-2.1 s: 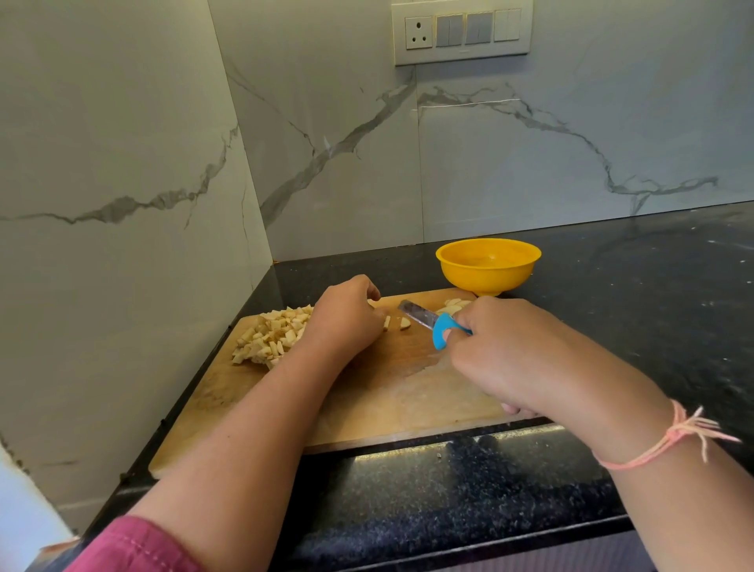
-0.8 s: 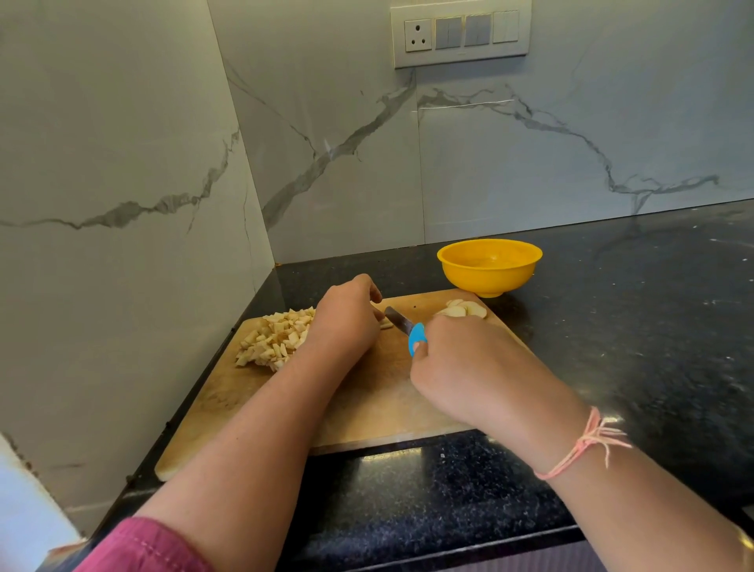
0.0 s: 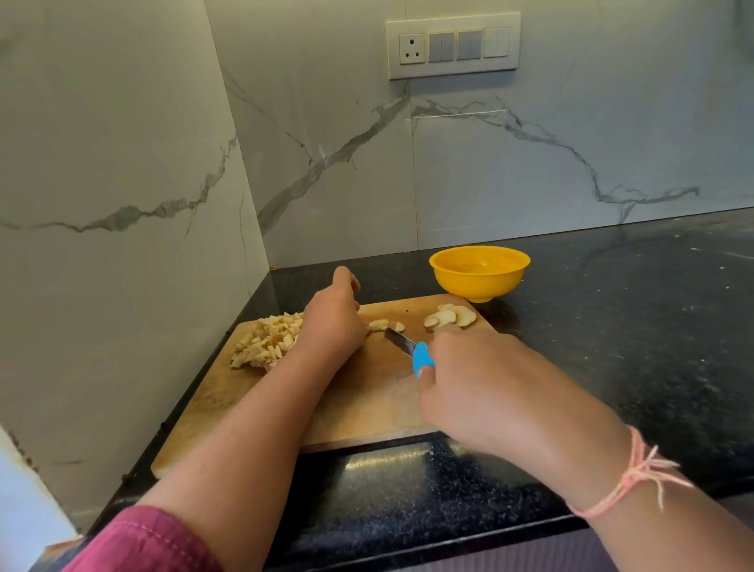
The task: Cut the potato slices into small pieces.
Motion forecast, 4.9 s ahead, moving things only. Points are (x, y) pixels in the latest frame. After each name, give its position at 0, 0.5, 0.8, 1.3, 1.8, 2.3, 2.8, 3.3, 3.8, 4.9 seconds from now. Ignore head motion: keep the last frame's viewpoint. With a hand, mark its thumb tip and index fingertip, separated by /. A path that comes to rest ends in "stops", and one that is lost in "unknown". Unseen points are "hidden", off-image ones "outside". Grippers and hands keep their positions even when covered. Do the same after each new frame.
knife with blue handle: (416, 350) (384, 331) (410, 354) (437, 330) (438, 325) (417, 337) (446, 330) (469, 316) (463, 303) (425, 337)
small potato slice: hidden hidden hidden hidden hidden hidden hidden (433, 320) (433, 320) (391, 327)
left hand: (362, 321)/(357, 285) (363, 320)/(354, 284) (354, 320)/(356, 286) (381, 318)/(386, 316) (397, 315)/(392, 316) (383, 316)/(386, 313) (364, 314)/(379, 302) (369, 315)/(371, 317) (412, 312)/(410, 304) (386, 318)/(387, 315)
right hand: (410, 368)/(415, 368) (383, 345)/(385, 345) (411, 367)/(411, 356) (435, 332)/(440, 327) (438, 326)/(440, 316) (415, 343)/(418, 331) (454, 330)/(449, 318) (481, 318)/(474, 317) (468, 313)/(460, 293) (429, 336)/(429, 325)

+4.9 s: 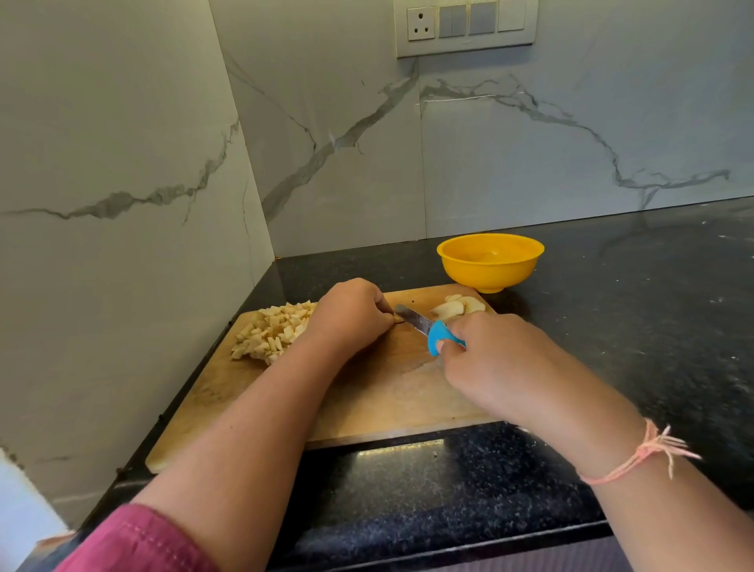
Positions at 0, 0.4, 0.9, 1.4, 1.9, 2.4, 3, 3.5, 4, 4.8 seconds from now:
knife with blue handle: (431, 330) (416, 330) (457, 330) (441, 330) (439, 329) (413, 333) (433, 346) (469, 311) (484, 294) (483, 295)
left hand: (391, 309)/(393, 306) (391, 308)/(390, 309) (395, 309)/(393, 295) (381, 307)/(394, 297) (382, 315)/(389, 296) (382, 311)/(389, 302) (377, 310)/(385, 298) (390, 307)/(390, 307) (397, 288)/(392, 286) (456, 327)/(451, 303)
right hand: (435, 329)/(435, 317) (413, 344)/(416, 337) (462, 326)/(457, 309) (446, 329)/(446, 314) (442, 330)/(442, 325) (413, 344)/(422, 352) (432, 358)/(436, 353) (477, 315)/(475, 312) (498, 304)/(480, 299) (497, 305)/(481, 301)

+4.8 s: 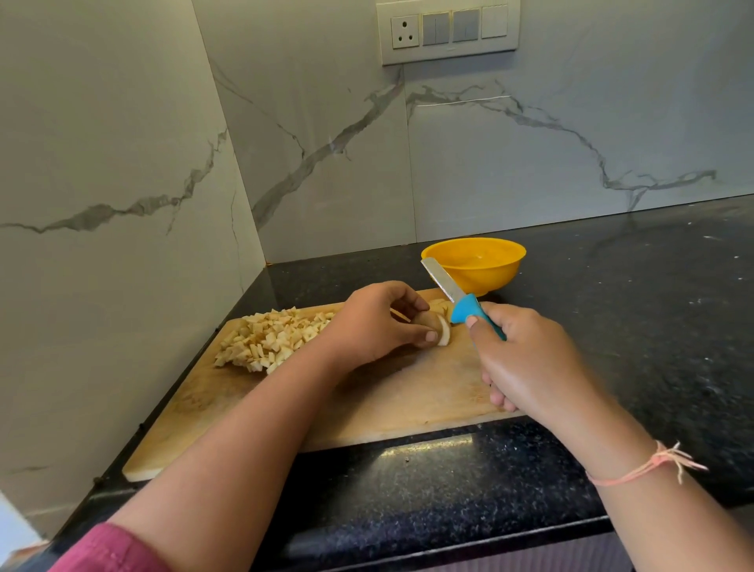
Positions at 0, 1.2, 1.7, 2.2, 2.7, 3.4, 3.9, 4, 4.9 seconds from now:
knife with blue handle: (459, 300) (392, 330) (399, 335) (402, 343) (404, 344) (428, 343) (416, 335) (413, 334) (414, 327)
potato end slice with brown skin: (429, 324) (374, 328) (379, 331) (379, 331) (380, 331) (381, 324) (374, 323) (375, 322) (378, 328)
left hand: (435, 332)/(430, 308) (375, 329)/(368, 290) (377, 332)/(369, 289) (379, 333)/(376, 299) (376, 328)/(373, 301) (378, 322)/(373, 315) (388, 322)/(381, 290) (388, 321)/(376, 288) (378, 324)/(385, 314)
right hand: (472, 310)/(459, 306) (393, 338)/(394, 319) (397, 347)/(396, 334) (404, 369)/(401, 333) (401, 361)/(402, 348) (430, 342)/(429, 319) (413, 337)/(421, 324) (410, 332)/(418, 323) (415, 325)/(419, 317)

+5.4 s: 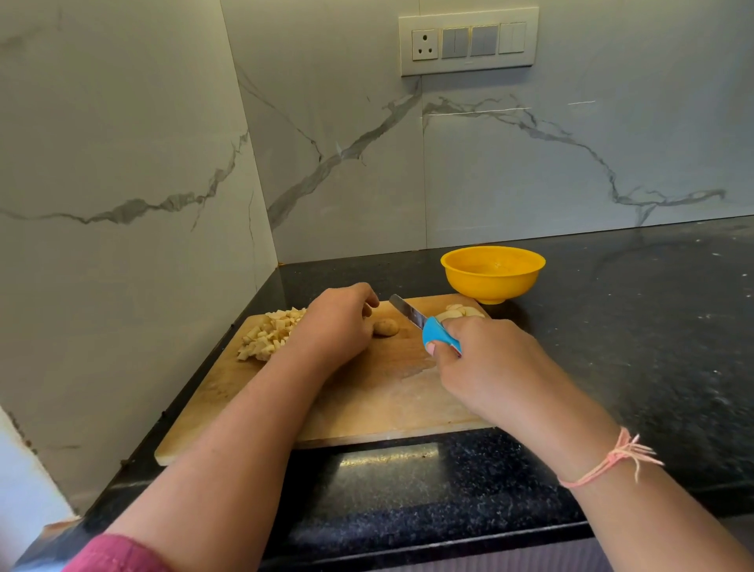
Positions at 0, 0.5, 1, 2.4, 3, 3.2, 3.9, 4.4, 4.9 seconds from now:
knife with blue handle: (425, 324) (409, 333) (421, 344) (416, 336) (431, 343) (419, 336) (396, 331) (411, 351) (437, 324)
left hand: (368, 315)/(379, 296) (382, 325)/(375, 298) (381, 325)/(374, 300) (390, 320)/(385, 313) (356, 325)/(368, 288) (364, 324)/(371, 301) (380, 326)/(371, 296) (376, 328)/(370, 296) (379, 328)/(390, 296)
right hand: (425, 324)/(428, 309) (408, 342)/(412, 331) (419, 358)/(417, 341) (414, 351)/(418, 345) (434, 345)/(430, 326) (419, 340)/(423, 332) (392, 344)/(397, 341) (405, 369)/(411, 363) (447, 332)/(441, 321)

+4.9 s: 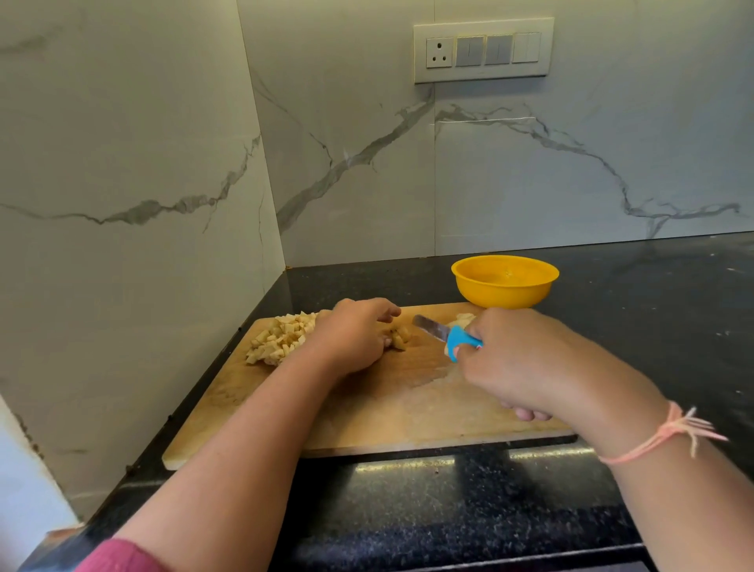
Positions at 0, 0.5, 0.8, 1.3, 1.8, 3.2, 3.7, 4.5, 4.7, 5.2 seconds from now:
knife with blue handle: (450, 335) (435, 340) (445, 345) (424, 334) (436, 350) (418, 340) (446, 366) (401, 336) (403, 336) (413, 350)
left hand: (389, 336)/(400, 303) (409, 333)/(403, 312) (388, 333)/(399, 309) (400, 334)/(396, 322) (403, 330)/(404, 326) (393, 328)/(391, 333) (394, 329)/(393, 329) (387, 332)/(380, 299) (385, 334)/(377, 301) (379, 332)/(377, 298)
right hand: (461, 343)/(454, 332) (438, 348)/(443, 333) (445, 350)/(451, 341) (424, 340)/(429, 328) (431, 359)/(439, 362) (417, 357)/(427, 355) (451, 387)/(446, 365) (395, 350)/(404, 355) (398, 351)/(409, 355) (411, 369)/(419, 371)

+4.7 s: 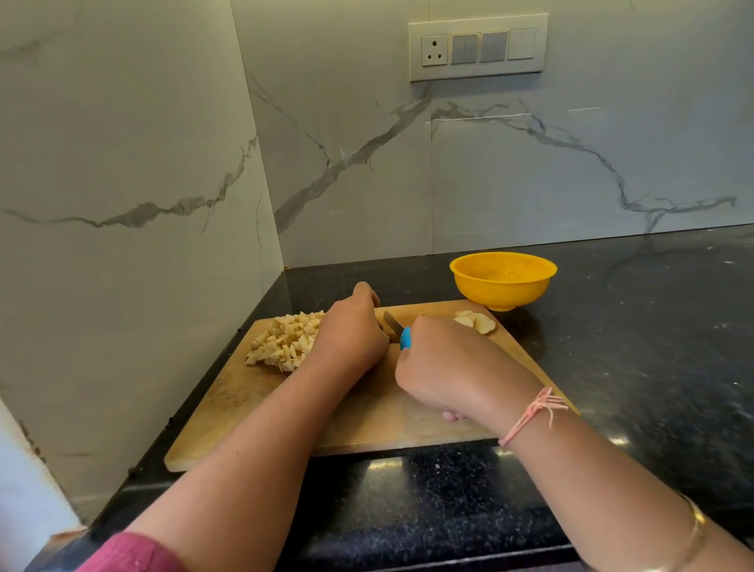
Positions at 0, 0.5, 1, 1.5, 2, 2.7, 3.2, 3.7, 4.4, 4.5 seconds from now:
knife with blue handle: (403, 334) (413, 348) (422, 339) (401, 341) (414, 355) (432, 330) (439, 327) stops
potato end slice with brown skin: (388, 331) (396, 337) (392, 334) (388, 333) (394, 334) (393, 333) (395, 333) (410, 333) stops
left hand: (385, 332)/(376, 299) (379, 331)/(376, 296) (382, 332)/(368, 298) (379, 329)/(369, 296) (372, 331)/(371, 296) (380, 330)/(382, 305) (376, 313)/(377, 308) (362, 327)/(382, 305) (416, 327)/(414, 313) (420, 333)/(422, 320)
right hand: (398, 349)/(409, 353) (411, 367)/(419, 369) (429, 354)/(426, 341) (401, 359)/(413, 368) (418, 375)/(423, 372) (439, 336)/(435, 330) (444, 330)/(442, 322) stops

